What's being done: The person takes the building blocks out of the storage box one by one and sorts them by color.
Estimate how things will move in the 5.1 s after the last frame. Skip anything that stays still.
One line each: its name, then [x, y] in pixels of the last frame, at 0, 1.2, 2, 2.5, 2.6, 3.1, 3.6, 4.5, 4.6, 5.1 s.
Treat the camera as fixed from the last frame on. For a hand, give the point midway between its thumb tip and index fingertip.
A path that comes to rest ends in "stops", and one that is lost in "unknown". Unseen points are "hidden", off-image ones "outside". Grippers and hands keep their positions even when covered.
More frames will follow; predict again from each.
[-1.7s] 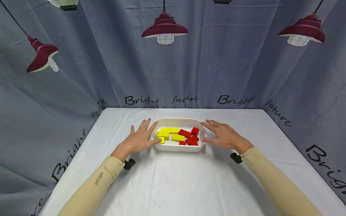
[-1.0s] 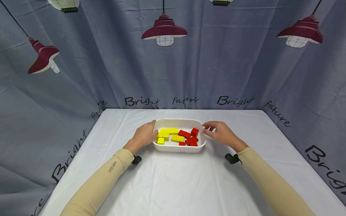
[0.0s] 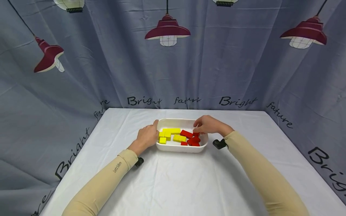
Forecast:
red cube block: [196, 134] [191, 130] [185, 130] [185, 131] [184, 131] [184, 131] [185, 132] [190, 126] [191, 125] [202, 122]
right hand: [198, 130] [195, 135] [190, 131] [190, 132] [190, 132] [189, 133] [190, 133] [196, 127] [197, 126] [208, 123]

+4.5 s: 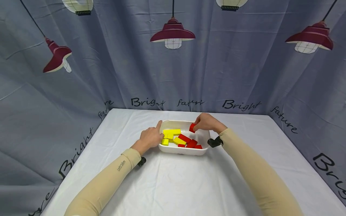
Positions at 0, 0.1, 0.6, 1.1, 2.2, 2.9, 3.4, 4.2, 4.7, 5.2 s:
red cube block: [192, 128] [194, 127] [206, 124] [213, 123] [215, 127] stops
right hand: [199, 129] [200, 128] [211, 125] [219, 123] [222, 127] [220, 128] [218, 127] [211, 125] [207, 127] [201, 129]

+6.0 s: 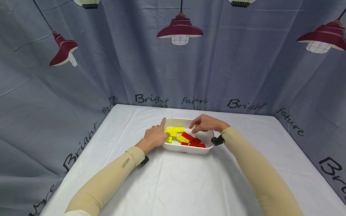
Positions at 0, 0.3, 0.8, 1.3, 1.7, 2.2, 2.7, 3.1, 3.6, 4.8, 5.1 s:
long red rectangular block: [188, 137] [188, 137] [188, 137] [188, 136] [188, 136] [188, 136] [188, 136] [189, 136] [190, 131] [208, 121] [214, 121]
right hand: [195, 131] [194, 132] [193, 135] [194, 138] [195, 139] [195, 138] [196, 139] [197, 138] [199, 133] [216, 124] [222, 123]

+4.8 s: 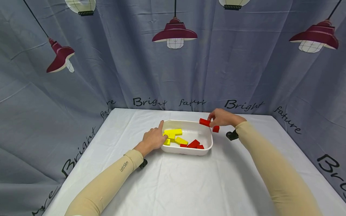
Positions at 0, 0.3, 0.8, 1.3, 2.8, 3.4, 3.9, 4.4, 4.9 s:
long red rectangular block: [205, 122] [211, 122] [220, 122] [225, 125] [225, 129] stops
right hand: [213, 125] [219, 124] [228, 125] [232, 128] [232, 131] [231, 129] [228, 129] [223, 130] [216, 132]

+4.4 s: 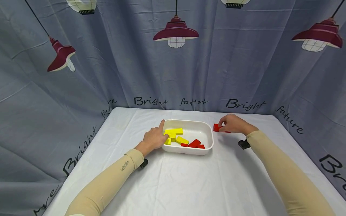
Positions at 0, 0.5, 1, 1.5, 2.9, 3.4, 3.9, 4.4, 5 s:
red cube block: [201, 146] [201, 146] [201, 146] [201, 146] [199, 145] [197, 143] [197, 143] stops
right hand: [224, 130] [217, 132] [213, 135] [207, 137] [204, 141] [202, 139] [203, 143] [202, 143] [202, 140]

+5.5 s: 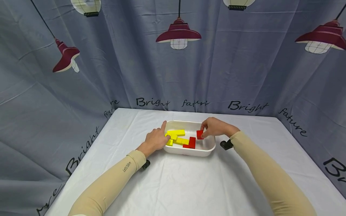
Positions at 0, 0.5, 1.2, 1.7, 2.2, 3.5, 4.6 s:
red cube block: [200, 135] [207, 128] [223, 125] [231, 125] [236, 127] stops
right hand: [206, 136] [213, 129] [228, 125] [237, 125] [243, 127] [243, 130] [233, 128]

